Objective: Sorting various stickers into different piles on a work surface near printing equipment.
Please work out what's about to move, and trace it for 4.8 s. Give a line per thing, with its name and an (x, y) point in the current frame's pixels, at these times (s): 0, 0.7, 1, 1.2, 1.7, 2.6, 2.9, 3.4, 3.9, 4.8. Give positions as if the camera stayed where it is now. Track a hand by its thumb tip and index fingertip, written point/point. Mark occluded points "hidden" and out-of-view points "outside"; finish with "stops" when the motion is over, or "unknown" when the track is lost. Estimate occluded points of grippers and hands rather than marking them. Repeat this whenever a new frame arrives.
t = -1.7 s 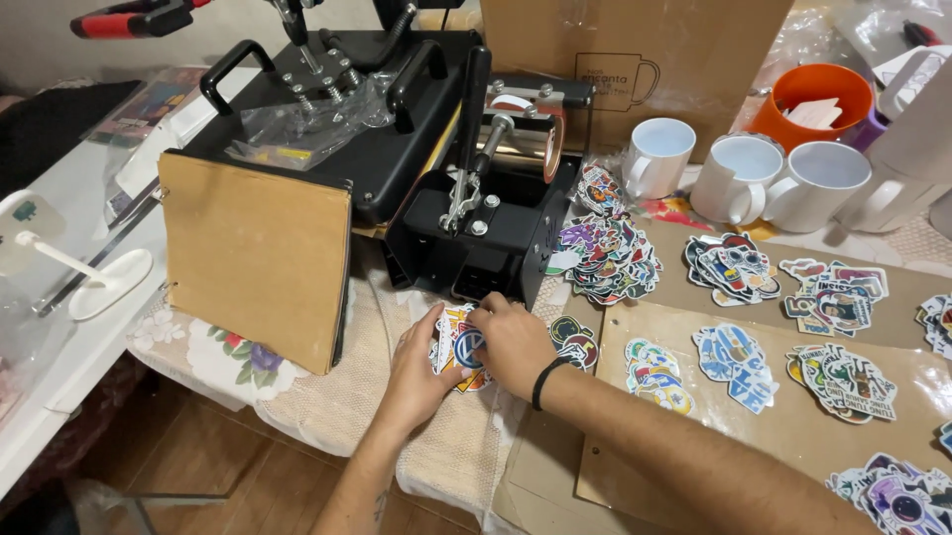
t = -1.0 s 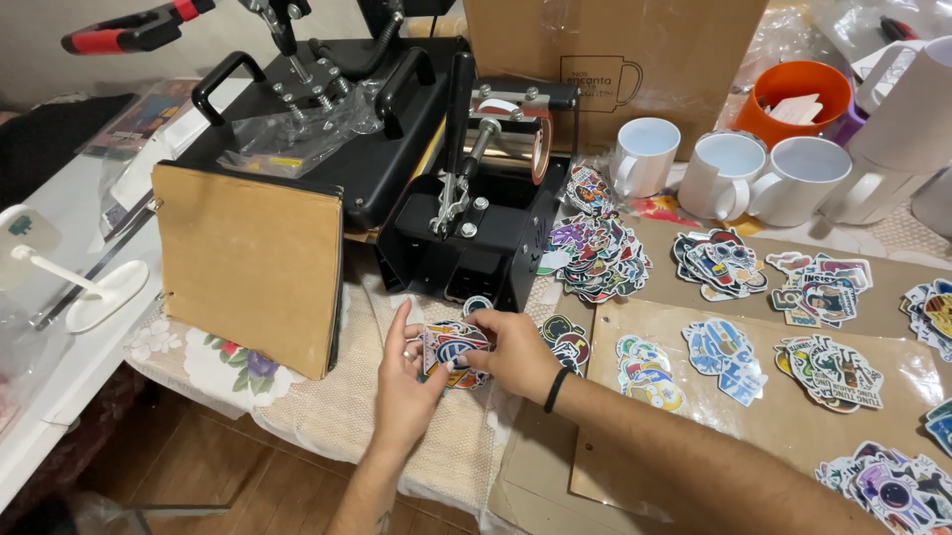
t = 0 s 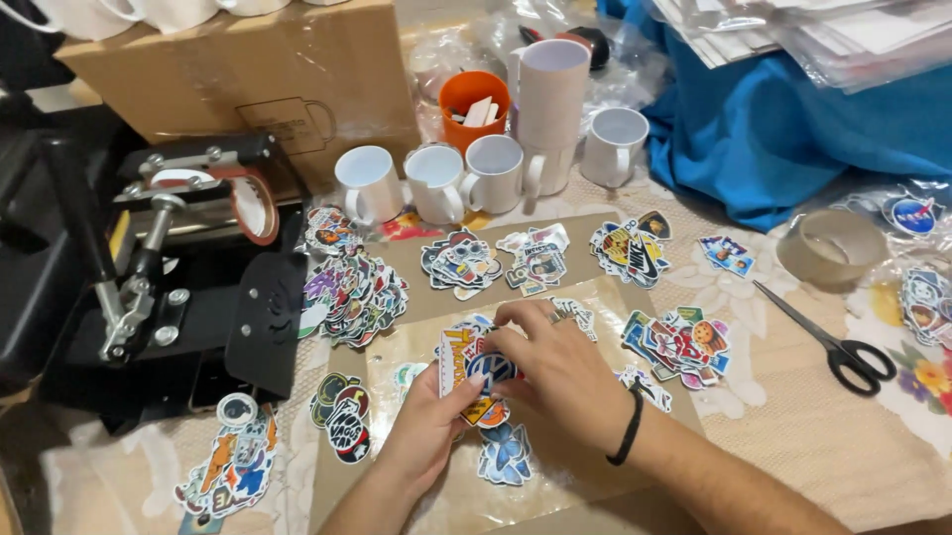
round blue Volkswagen sticker: (489, 372) (507, 338) (857, 194) (918, 202) hidden hidden hidden hidden hidden hidden
red Honda wing sticker: hidden (483, 361) (490, 368) (488, 367) (495, 352) (494, 349) (489, 345) (496, 346) (492, 365) (644, 246)
yellow diamond sign sticker: (479, 409) (459, 393) (463, 401) (461, 400) (472, 394) (462, 390) (457, 391) stops
left hand: (479, 376)/(477, 355) (453, 371)/(460, 357) (464, 391)/(467, 363) (460, 405)/(462, 369) (487, 399)/(478, 360) (480, 398)/(472, 358) (479, 385)/(468, 354) (476, 387)/(466, 357) (482, 394)/(467, 365) (490, 397)/(474, 362)
right hand: (499, 388)/(488, 347) (516, 341)/(511, 336) (862, 197)/(853, 218) (929, 202)/(909, 220) (499, 394)/(494, 359) (512, 350)/(499, 314) (507, 352)/(502, 324) (516, 337)/(509, 319) (506, 357)/(498, 338) (515, 348)/(523, 320)

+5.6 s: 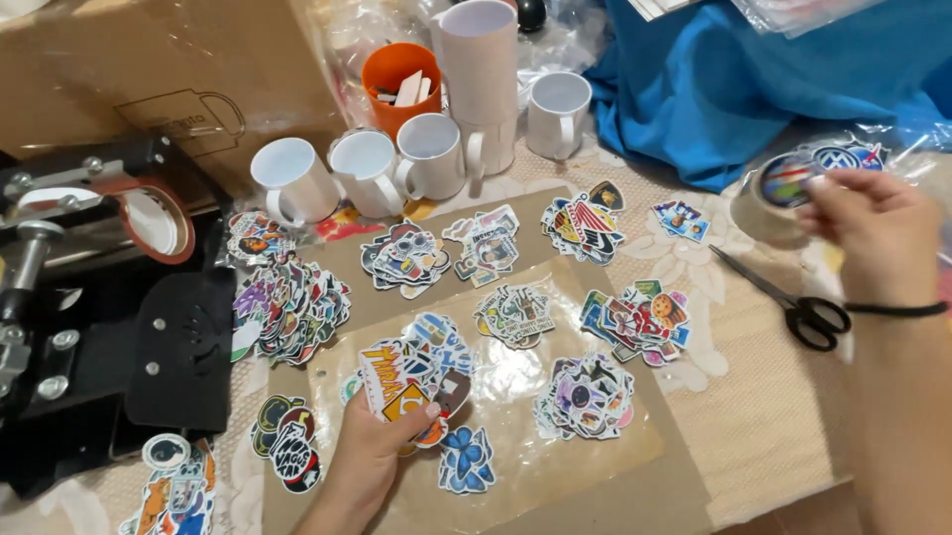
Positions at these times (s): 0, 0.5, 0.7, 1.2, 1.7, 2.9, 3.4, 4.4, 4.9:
handful of assorted stickers: (412, 386) (422, 387) (429, 386) (418, 380) (295, 376) (280, 375) (245, 378) (272, 372) (286, 360)
small dark brown sticker: (452, 391) (461, 391) (469, 392) (404, 256) hidden hidden hidden hidden hidden
yellow diamond sign sticker: (406, 404) (417, 402) (425, 406) (425, 399) (325, 386) (258, 303) stops
orange flame-lettered Thrasher sticker: (381, 374) (391, 378) (399, 382) (393, 375) (270, 375) (263, 385) (241, 389) (262, 386) (272, 376)
left hand: (435, 405)/(419, 373) (443, 408)/(429, 372) (450, 407)/(438, 374) (445, 402)/(433, 381) (310, 374)/(306, 353) (219, 383)/(282, 352) (160, 415)/(254, 352) (225, 399)/(277, 354) (247, 390)/(276, 354)
right hand: (813, 182)/(824, 178) (702, 184)/(709, 158) (485, 387)/(482, 341) (422, 266)/(414, 255) (285, 310)/(292, 302) (255, 352)/(258, 332) (281, 415)/(274, 372) (278, 381)/(271, 366) (283, 404)/(294, 368)

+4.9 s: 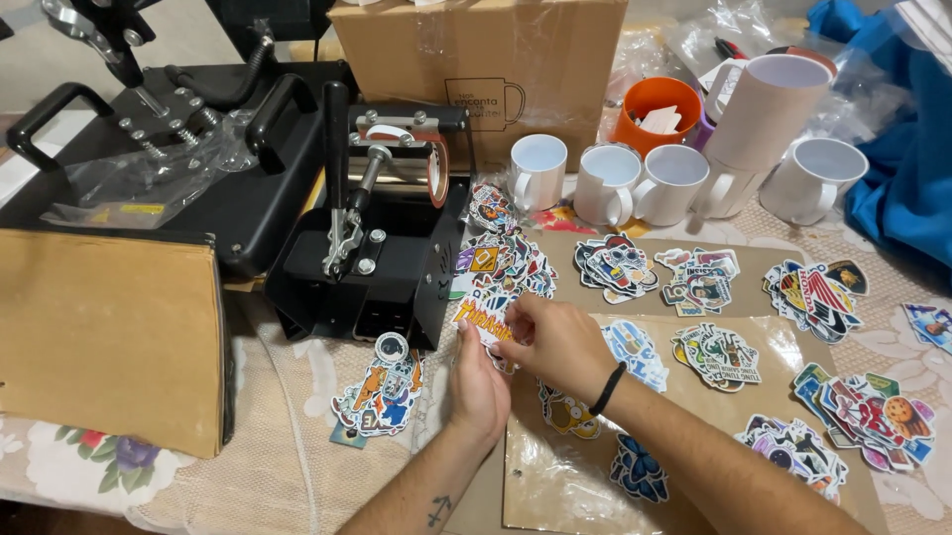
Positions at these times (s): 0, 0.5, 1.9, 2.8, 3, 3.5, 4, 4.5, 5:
handful of assorted stickers: (489, 315) (490, 317) (510, 346) (552, 362) (542, 352) (532, 338) (527, 341) (537, 344) (548, 357)
orange flame-lettered Thrasher sticker: (485, 322) (487, 326) (924, 302) hidden hidden hidden hidden hidden hidden
small blue and red sticker: hidden hidden hidden (571, 379) (561, 360) (548, 346) (543, 346) (560, 350) (615, 353)
left hand: (459, 326)/(478, 308) (450, 317)/(468, 314) (528, 358)/(504, 312) (563, 366)/(544, 347) (539, 345)/(532, 350) (518, 337)/(523, 348) (518, 334)/(517, 351) (542, 341)/(539, 338) (546, 356)/(549, 340)
right hand: (500, 348)/(513, 322) (496, 349)/(517, 321) (950, 343)/outside (617, 399)/(620, 364) (559, 385)/(562, 343) (557, 362)/(552, 340) (555, 366)/(550, 346) (578, 375)/(566, 358) (637, 362)/(625, 355)

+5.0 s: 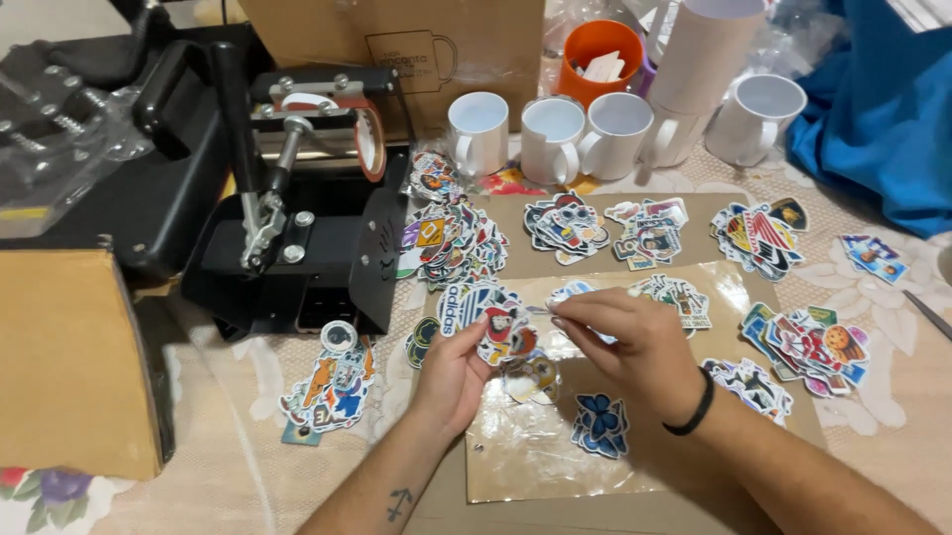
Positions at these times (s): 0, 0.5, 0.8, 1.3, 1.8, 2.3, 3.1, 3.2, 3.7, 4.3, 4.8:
handful of assorted stickers: (489, 322) (522, 344) (568, 344) (566, 344) (560, 348) (564, 351) (550, 352) (553, 352) (558, 358) (558, 360) (566, 361)
small blue and red sticker: (541, 311) (777, 402) (771, 402) (759, 402) (746, 403) stops
red cartoon character sticker: (501, 322) (535, 352) (587, 351) (585, 351) (586, 331) (597, 343) (744, 403) (753, 402) (751, 402) (750, 402) (603, 346)
left hand: (486, 321)/(490, 305) (526, 350)/(525, 327) (575, 346)/(529, 341) (562, 342)/(565, 336) (565, 335)/(561, 332) (571, 342)/(564, 335) (561, 343)/(561, 324) (564, 345)/(564, 321) (571, 350)/(574, 330) (571, 351)/(575, 331) (577, 352)/(576, 339)
right hand: (567, 318)/(554, 312) (776, 430)/(782, 412) (638, 383)/(648, 363) (612, 360)/(613, 346) (608, 346)/(611, 320) (627, 352)/(628, 343) (778, 400)/(778, 405) (775, 396)/(782, 406) (779, 396)/(786, 408) (777, 396)/(808, 416) (619, 378)/(622, 361)

